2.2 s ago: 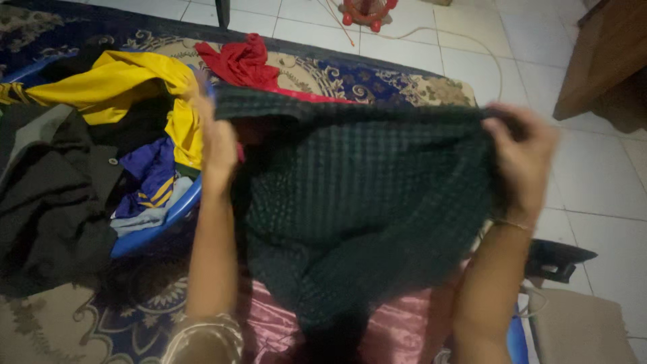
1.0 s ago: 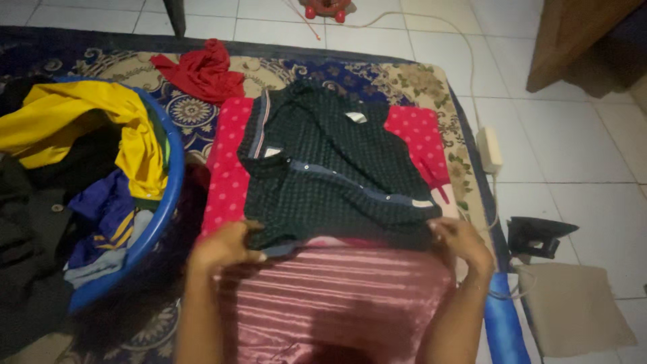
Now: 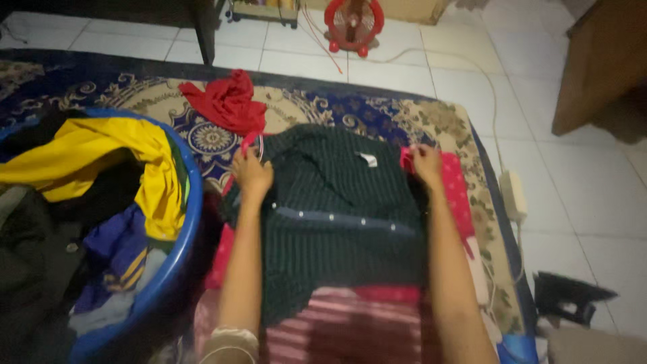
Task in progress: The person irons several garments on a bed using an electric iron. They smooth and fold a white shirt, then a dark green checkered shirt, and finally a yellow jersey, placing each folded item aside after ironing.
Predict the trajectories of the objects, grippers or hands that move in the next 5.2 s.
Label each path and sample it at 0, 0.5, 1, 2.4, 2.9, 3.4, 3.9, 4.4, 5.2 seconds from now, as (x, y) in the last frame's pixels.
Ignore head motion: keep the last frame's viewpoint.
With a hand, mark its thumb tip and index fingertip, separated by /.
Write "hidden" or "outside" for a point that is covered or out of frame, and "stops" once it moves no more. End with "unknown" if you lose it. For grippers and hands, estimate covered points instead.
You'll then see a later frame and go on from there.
dark green checkered shirt: (339, 212) (334, 215) (341, 224) (360, 206) (347, 198) stops
left hand: (267, 164)/(250, 149) (269, 160)/(250, 142) (243, 201)/(261, 196) (309, 126)/(298, 119) (340, 210)/(351, 195) (287, 198)/(279, 181) (300, 181)/(302, 162) (293, 218)/(287, 192) (259, 230)/(251, 238)
right hand: (410, 145)/(410, 151) (394, 134)/(402, 131) (463, 188)/(447, 188) (428, 154)/(441, 143) (383, 222)/(385, 215) (436, 226)/(439, 224) (429, 197)/(432, 188) (428, 234)/(449, 216) (431, 267)/(441, 276)

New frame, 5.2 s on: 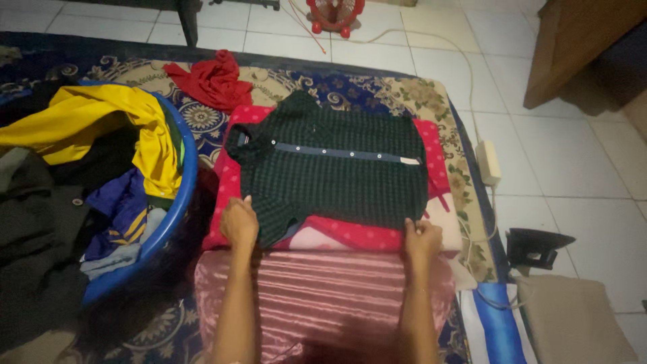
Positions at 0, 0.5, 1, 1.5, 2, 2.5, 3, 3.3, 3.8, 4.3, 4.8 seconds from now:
dark green checkered shirt: (332, 164) (331, 176) (329, 171) (337, 176) (333, 176) (334, 178) (337, 180) (336, 174) (343, 167) stops
left hand: (248, 196)/(240, 206) (249, 217)/(244, 228) (238, 169)/(223, 177) (269, 141)/(263, 137) (276, 138)/(268, 137) (267, 135)/(261, 130) (285, 115)/(270, 115) (285, 107)/(276, 106) (343, 143)/(342, 125) (343, 158)/(333, 139) (385, 201)/(374, 174)
right hand: (407, 221)/(416, 229) (424, 232)/(424, 243) (429, 190)/(439, 187) (370, 138)/(382, 122) (369, 139)/(381, 123) (370, 140)/(382, 124) (398, 126)/(413, 126) (404, 123)/(415, 121) (357, 135)/(366, 117) (401, 153)/(412, 137) (437, 203)/(451, 188)

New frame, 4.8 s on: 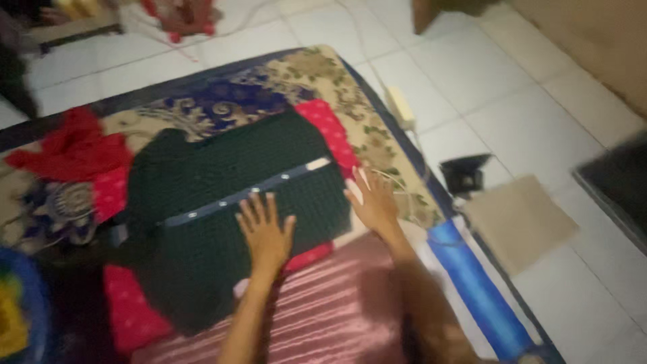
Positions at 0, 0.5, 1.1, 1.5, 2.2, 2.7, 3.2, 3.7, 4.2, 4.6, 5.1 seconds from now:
black electric iron: (464, 173) (464, 173) (461, 173) (389, 152) (258, 236) (204, 253) (343, 210) (178, 256) (341, 193) (252, 215) (321, 192)
left hand: (293, 218)/(270, 195) (430, 217)/(430, 192) (435, 220)/(442, 208) (292, 240)/(296, 229) (154, 308)/(124, 299) (148, 313)/(115, 311) (154, 311)/(127, 307) (145, 312)/(117, 308) (159, 261)/(141, 242) (152, 263)/(124, 243) (150, 263)/(123, 243)
right hand: (349, 194)/(358, 172) (466, 186)/(494, 184) (467, 167)/(471, 170) (392, 163)/(408, 146) (216, 262)/(220, 224) (159, 284)/(174, 250) (308, 225)/(318, 188) (132, 279)/(146, 248) (301, 204)/(318, 176) (213, 230)/(233, 204) (281, 196)/(302, 172)

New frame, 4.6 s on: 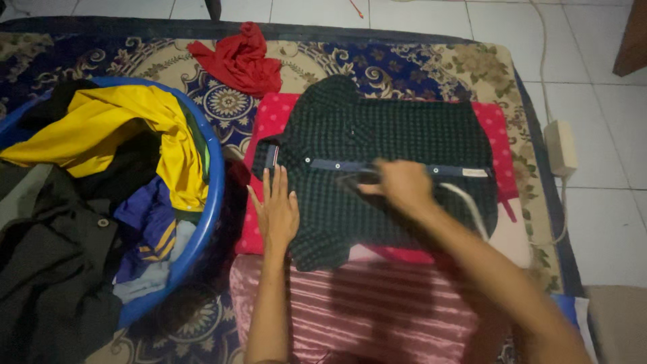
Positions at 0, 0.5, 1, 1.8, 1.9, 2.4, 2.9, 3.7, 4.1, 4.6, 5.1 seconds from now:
black electric iron: (389, 190) (466, 198) (489, 152) (350, 136) (363, 138) (410, 143) (336, 119) (477, 134) (376, 116) (502, 126) (448, 204)
left hand: (293, 193)/(281, 167) (291, 192)/(278, 166) (296, 132)/(280, 114) (292, 134)/(277, 123) (292, 133)/(277, 123) (287, 126)/(277, 116) (289, 135)/(267, 109) (338, 137)/(327, 111) (334, 136)/(315, 112) (333, 135)/(315, 112) (308, 155)/(293, 146)
right hand: (361, 190)/(385, 174) (434, 187)/(463, 172) (470, 156)/(496, 128) (333, 146)/(345, 122) (347, 149)/(357, 124) (395, 151)/(402, 123) (317, 123)/(331, 100) (446, 118)/(480, 108) (353, 111)/(373, 94) (472, 111)/(503, 98) (421, 196)/(449, 172)

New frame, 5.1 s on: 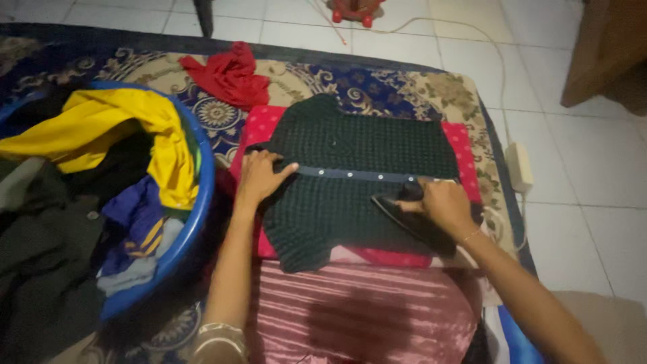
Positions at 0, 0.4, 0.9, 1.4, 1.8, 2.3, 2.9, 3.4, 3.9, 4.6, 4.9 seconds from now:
black electric iron: (423, 215) (364, 215) (347, 209) (342, 202) (345, 200) (393, 224) (382, 210) (405, 222) (402, 193) (423, 212) (448, 217)
left hand: (294, 168)/(280, 159) (276, 170)/(268, 163) (295, 181)/(298, 159) (295, 179)/(298, 157) (296, 179)/(298, 157) (322, 190)/(318, 163) (341, 201)/(337, 174) (341, 199)/(338, 173) (352, 198)/(333, 172) stops
right hand: (398, 207)/(423, 187) (340, 208)/(363, 193) (330, 188)/(355, 183) (328, 177)/(351, 175) (329, 177)/(353, 173) (373, 201)/(403, 199) (363, 186)/(387, 186) (386, 197)/(414, 195) (387, 169)/(412, 169) (405, 189)/(431, 189) (433, 195)/(462, 195)

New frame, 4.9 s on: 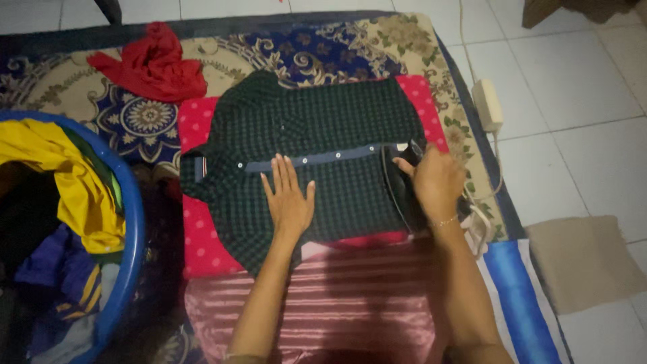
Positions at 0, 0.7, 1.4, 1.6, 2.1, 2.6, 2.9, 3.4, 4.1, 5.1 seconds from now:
black electric iron: (417, 184) (407, 175) (428, 195) (323, 221) (285, 220) (239, 206) (222, 189) (234, 182) (399, 198) (552, 193)
left hand: (313, 181)/(284, 157) (310, 182)/(280, 158) (245, 243)/(207, 228) (253, 272)/(214, 259) (244, 277)/(213, 262) (206, 226)/(173, 220) (210, 226)/(171, 220) (207, 226)/(172, 221) (240, 228)/(210, 210) (532, 223)/(537, 200)
right hand: (397, 163)/(428, 158) (389, 151)/(417, 148) (395, 200)/(414, 167) (300, 230)/(309, 197) (255, 230)/(276, 200) (214, 202)/(240, 181) (196, 185)/(218, 169) (210, 179)/(232, 164) (373, 182)/(404, 172) (587, 192)/(568, 200)

